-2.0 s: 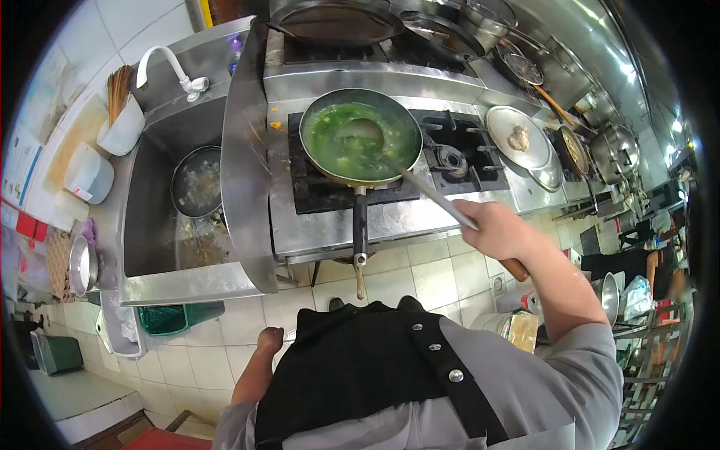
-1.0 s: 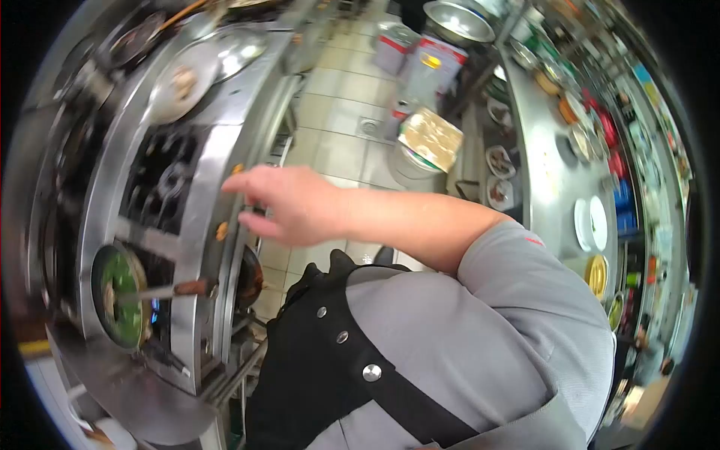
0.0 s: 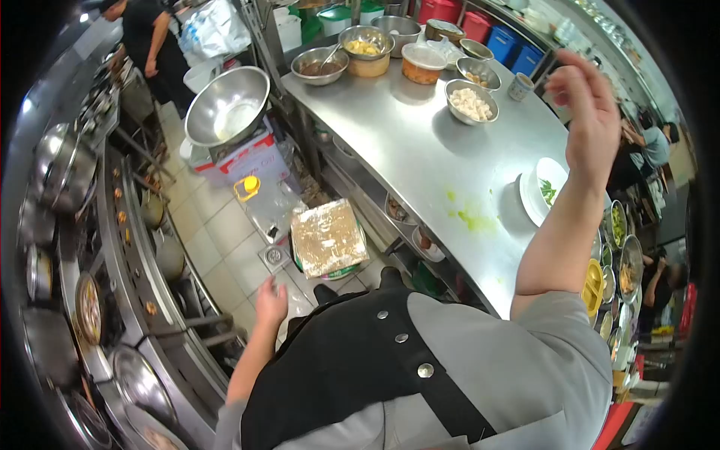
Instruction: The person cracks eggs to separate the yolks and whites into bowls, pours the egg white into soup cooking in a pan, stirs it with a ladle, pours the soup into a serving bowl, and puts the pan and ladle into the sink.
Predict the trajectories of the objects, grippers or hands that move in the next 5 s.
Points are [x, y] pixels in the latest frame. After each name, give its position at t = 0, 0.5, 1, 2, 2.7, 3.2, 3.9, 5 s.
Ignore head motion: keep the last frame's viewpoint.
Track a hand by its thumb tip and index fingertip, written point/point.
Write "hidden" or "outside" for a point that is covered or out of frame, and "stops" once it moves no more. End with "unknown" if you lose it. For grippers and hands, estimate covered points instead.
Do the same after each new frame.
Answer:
white egg: hidden hidden hidden hidden hidden hidden outside [360, 113]
left hand: [283, 286]/[272, 277] [359, 111]/[358, 97] stops
right hand: [569, 71]/[559, 54] [432, 23]/[427, 24] [395, 30]/[394, 30] [394, 29]/[395, 32] [384, 29]/[384, 30] [378, 36]/[378, 39] [386, 3]/[393, 7] [572, 248]/[577, 251]

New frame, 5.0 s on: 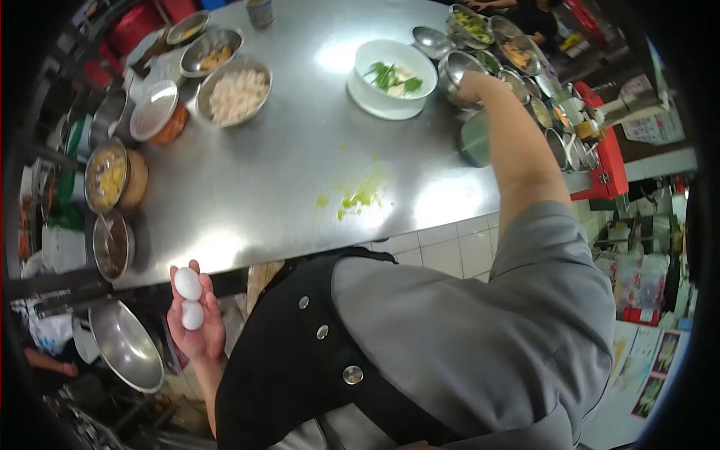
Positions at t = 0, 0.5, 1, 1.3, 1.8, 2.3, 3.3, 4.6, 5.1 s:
white egg: [188, 282] [196, 340] [293, 321] [405, 297] [493, 215] [508, 225] [585, 291] [614, 289] hidden
white egg: [192, 315] [212, 363] [289, 343] [384, 307] [403, 213] [420, 231] hidden hidden hidden
steel mixing bowl: [460, 77] [479, 53] [439, 184] [456, 188] [467, 179] [488, 214] [584, 295] [613, 271] [619, 268]
left hand: [172, 305]/[177, 265] [186, 349]/[193, 320] [290, 327]/[291, 304] [400, 289]/[392, 280] [420, 178]/[400, 184] [435, 206]/[429, 202] [574, 280]/[569, 279] [607, 258]/[603, 258] [615, 258]/[612, 257]
right hand: [461, 101]/[465, 96] [488, 36]/[486, 35] [431, 216]/[432, 199] [399, 311]/[397, 280] [487, 218]/[500, 201] [500, 223]/[508, 215] [583, 290]/[584, 286] [616, 293]/[616, 296] [612, 262]/[610, 257]

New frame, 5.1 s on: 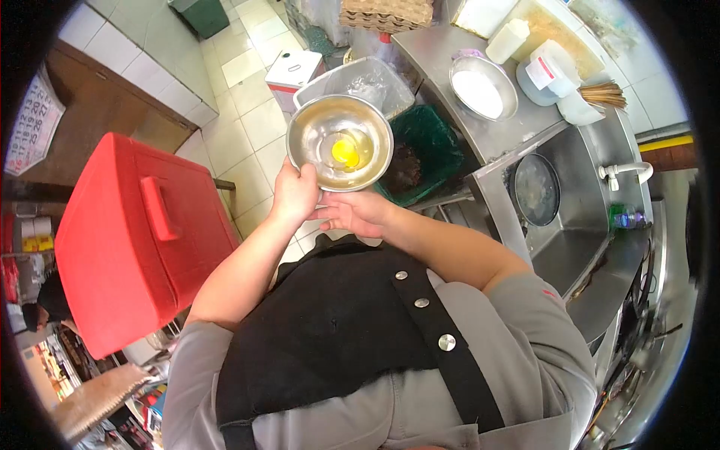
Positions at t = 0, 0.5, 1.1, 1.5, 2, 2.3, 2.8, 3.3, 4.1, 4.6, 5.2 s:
white egg: hidden [344, 179] [532, 144] [532, 151] [455, 127] [440, 116] [429, 101] [483, 100] [485, 125] [504, 363] outside
steel mixing bowl: [340, 143] [348, 118] [384, 125] [420, 142] [424, 135] [414, 130] [402, 125] [365, 110] [377, 132] [451, 262] [476, 430]
left hand: [307, 164]/[303, 156] [315, 132]/[319, 131] [352, 137]/[349, 139] [385, 140]/[379, 141] [392, 131]/[391, 125] [383, 127]/[382, 122] [367, 121]/[366, 118] [328, 107]/[333, 104] [339, 117]/[348, 113] [438, 248]/[439, 237] [491, 418]/[489, 415]
right hand: [324, 192]/[308, 189] [350, 179]/[333, 164] [525, 148]/[537, 136] [525, 148]/[528, 138] [439, 132]/[444, 119] [422, 122]/[429, 110] [411, 104]/[418, 101] [465, 89]/[468, 95] [469, 112]/[475, 114] [510, 364]/[502, 350] outside

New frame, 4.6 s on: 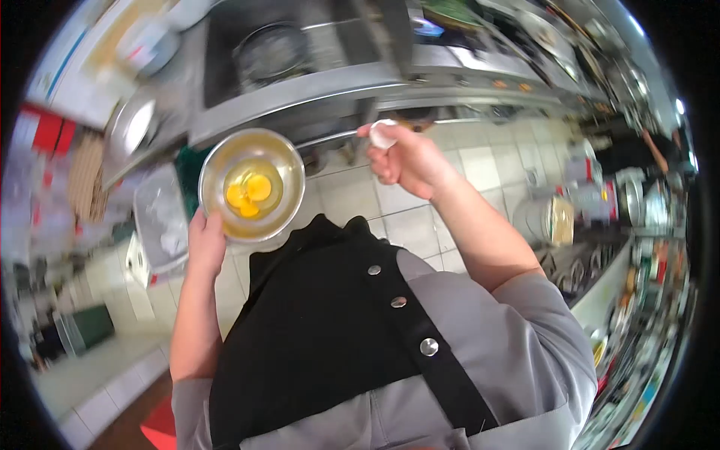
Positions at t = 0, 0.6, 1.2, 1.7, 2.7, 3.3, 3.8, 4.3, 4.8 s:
white egg: [382, 134] [576, 217] [613, 292] [609, 365] [593, 361] [602, 357] [611, 321] [601, 322] [601, 317]
steel mixing bowl: [252, 186] [520, 171] [600, 239] [596, 306] [593, 323] [593, 323] [593, 323] [595, 320] [602, 313]
steel mixing bowl: hidden hidden [581, 379] [581, 379] [574, 380] [625, 346] [618, 286] stops
left hand: [216, 208]/[220, 199] [506, 151]/[504, 152] [601, 215]/[596, 217] [603, 290]/[598, 292] [585, 379]/[582, 381] [637, 344]/[636, 347] [628, 281]/[631, 277] [604, 313]/[598, 315] [610, 305]/[605, 307]
right hand: [384, 126]/[362, 135] [584, 216]/[575, 205] [617, 295]/[613, 289] [611, 371]/[609, 368] [600, 363]/[585, 370] [607, 360]/[596, 364] [613, 316]/[610, 325] [600, 321]/[601, 326] [599, 318]/[602, 321]

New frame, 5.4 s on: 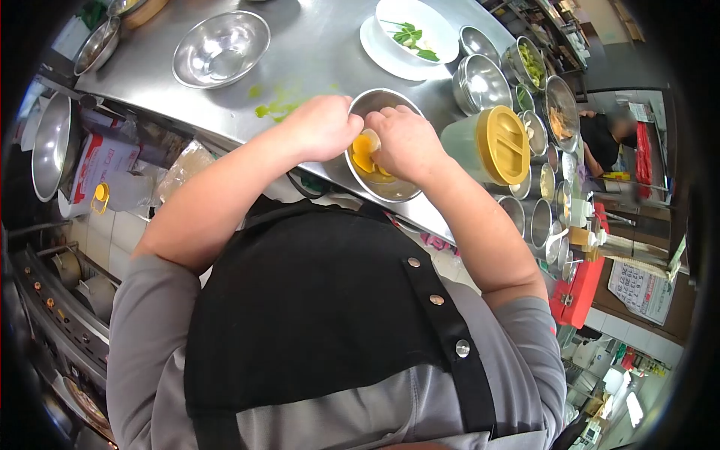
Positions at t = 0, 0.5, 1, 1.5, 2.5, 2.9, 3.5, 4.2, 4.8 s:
white egg: [370, 139] [322, 140] [251, 14] [211, 3] [302, 124] [293, 121] [268, 125] [249, 12] [217, 2]
steel mixing bowl: [386, 146] [351, 125] [295, 110] [289, 108] [301, 100] [300, 101] [294, 98] [282, 97] [286, 103]
left hand: [352, 118]/[341, 117] [304, 105]/[297, 107] [247, 98]/[246, 103] [241, 99]/[240, 103] [256, 84]/[252, 88] [256, 86]/[253, 84] [249, 83]/[248, 78] [236, 85]/[236, 83] [239, 90]/[239, 88]
right hand: [385, 148]/[376, 129] [330, 157]/[327, 137] [259, 32]/[257, 6] outside [312, 127]/[304, 108] [301, 134]/[301, 112] [273, 141]/[268, 116] [250, 32]/[246, 15] outside

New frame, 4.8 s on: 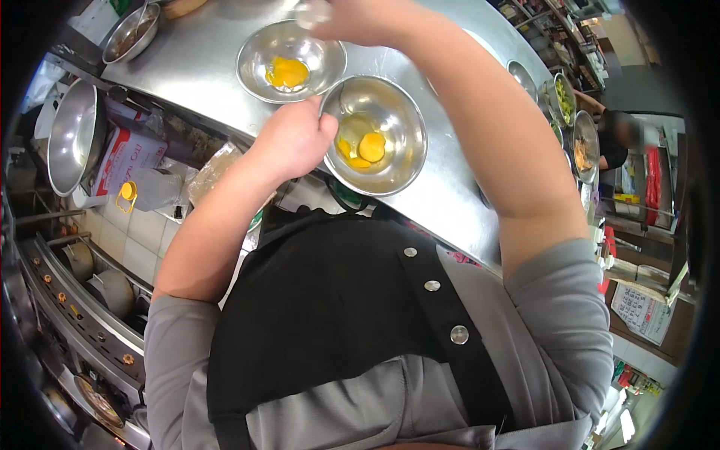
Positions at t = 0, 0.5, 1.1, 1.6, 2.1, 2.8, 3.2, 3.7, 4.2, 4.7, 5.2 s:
white egg: [312, 13] [391, 131] [364, 152] [369, 135] hidden hidden hidden hidden [360, 178] [365, 142] hidden
steel mixing bowl: [372, 136] [377, 134] [384, 138] [371, 136] [369, 144] [367, 141] [378, 150] [382, 157] [378, 151] [367, 140] [365, 140]
left hand: [327, 116]/[319, 110] [336, 114]/[327, 109] [343, 115]/[331, 114] [332, 119]/[322, 111] [326, 126]/[323, 116] [326, 120]/[316, 117] [341, 126]/[331, 123] [349, 130]/[340, 125] [342, 126]/[333, 121] [325, 116]/[317, 114] [322, 118]/[312, 116]
right hand: [321, 11]/[318, 3] [404, 141]/[394, 116] [371, 162]/[362, 142] [378, 161]/[360, 126] [307, 28]/[287, 13] [397, 129]/[383, 115] [395, 143]/[383, 134] [393, 162]/[379, 155] [378, 185]/[355, 171] [376, 167]/[353, 134] [294, 23]/[284, 10]

